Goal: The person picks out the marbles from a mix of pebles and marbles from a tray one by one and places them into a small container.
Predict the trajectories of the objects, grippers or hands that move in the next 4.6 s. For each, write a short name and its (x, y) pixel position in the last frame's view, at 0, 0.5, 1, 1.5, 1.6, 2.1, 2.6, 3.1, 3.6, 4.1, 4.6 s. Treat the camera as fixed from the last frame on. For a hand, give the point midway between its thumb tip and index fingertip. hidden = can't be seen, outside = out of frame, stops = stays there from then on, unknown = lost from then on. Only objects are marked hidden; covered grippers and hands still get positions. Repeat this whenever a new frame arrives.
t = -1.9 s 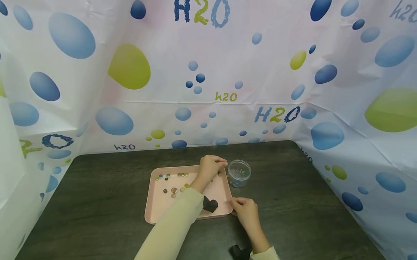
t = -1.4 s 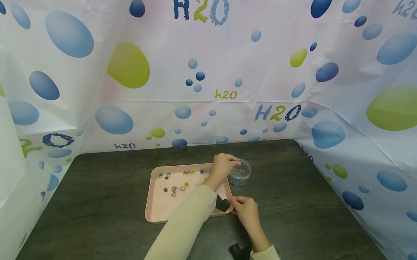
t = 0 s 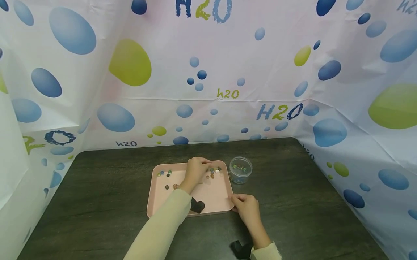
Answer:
amber-swirled glass marble: hidden hidden (192, 170) (191, 171) (191, 171) (192, 172) (200, 168) (218, 164) (231, 163) (238, 162) hidden
left hand: (212, 164) (199, 166) (194, 169) (194, 171) (194, 172) (194, 172) (203, 167) (220, 162) (232, 162) (240, 163) (237, 163)

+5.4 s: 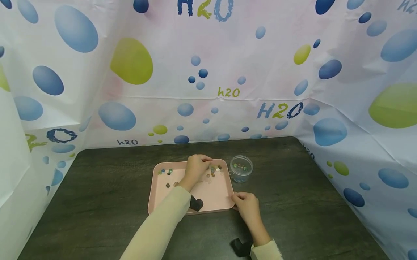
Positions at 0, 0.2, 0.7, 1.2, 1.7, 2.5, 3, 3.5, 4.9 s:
green-swirled glass marble: (197, 169) (197, 169) (197, 169) (197, 169) (198, 170) (199, 169) (200, 168) (222, 163) hidden
left hand: (212, 162) (205, 162) (198, 166) (199, 168) (200, 171) (201, 170) (201, 168) (224, 162) (218, 161)

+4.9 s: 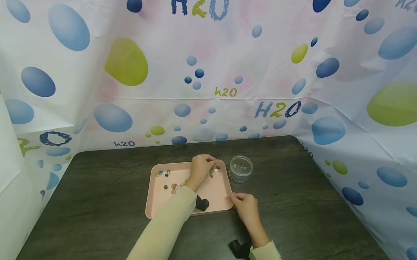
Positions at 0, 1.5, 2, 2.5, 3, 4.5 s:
blue marble: hidden (204, 170) (204, 171) (207, 168) (225, 162) (243, 171)
left hand: (216, 161) (206, 171) (205, 174) (208, 167) (226, 161) (233, 162)

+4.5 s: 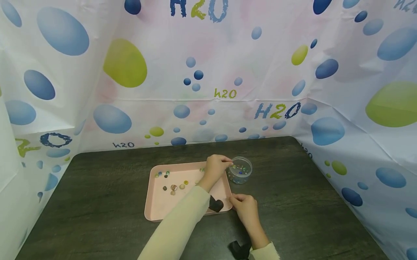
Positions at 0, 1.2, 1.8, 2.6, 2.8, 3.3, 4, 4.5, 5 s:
pale glass marble: (201, 170) (201, 170) (201, 170) (202, 170) (202, 170) (213, 167) (233, 164) (235, 164) hidden
left hand: (233, 163) (203, 168) (203, 171) (203, 171) (204, 170) (214, 166) (234, 163) (236, 163) (223, 163)

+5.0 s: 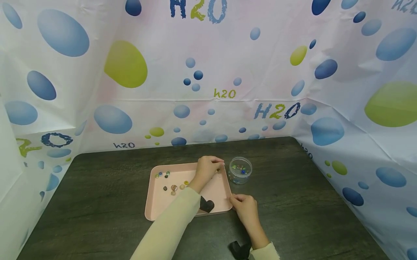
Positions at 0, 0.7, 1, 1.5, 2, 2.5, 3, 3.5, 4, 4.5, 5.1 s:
light green glass marble: hidden hidden hidden (205, 170) (205, 170) (211, 168) (223, 165) (232, 163) (237, 161) hidden hidden
left hand: (223, 163) (210, 164) (207, 166) (207, 170) (206, 172) (212, 168) (224, 164) (233, 162) (239, 161) (232, 161) (205, 169)

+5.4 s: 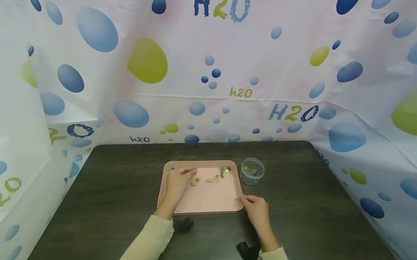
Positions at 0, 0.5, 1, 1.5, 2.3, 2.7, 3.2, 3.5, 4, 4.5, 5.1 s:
dark green glass marble: (180, 169) (180, 169) (180, 169) (180, 169) (180, 169) (180, 169) (179, 168) (179, 169) (182, 170) (186, 164) (227, 156)
left hand: (196, 170) (159, 178) (162, 185) stops
right hand: (240, 199) (240, 199) (241, 200) (241, 199) (198, 157) (181, 162) (176, 168) (176, 170) (177, 171) (183, 164) (225, 154)

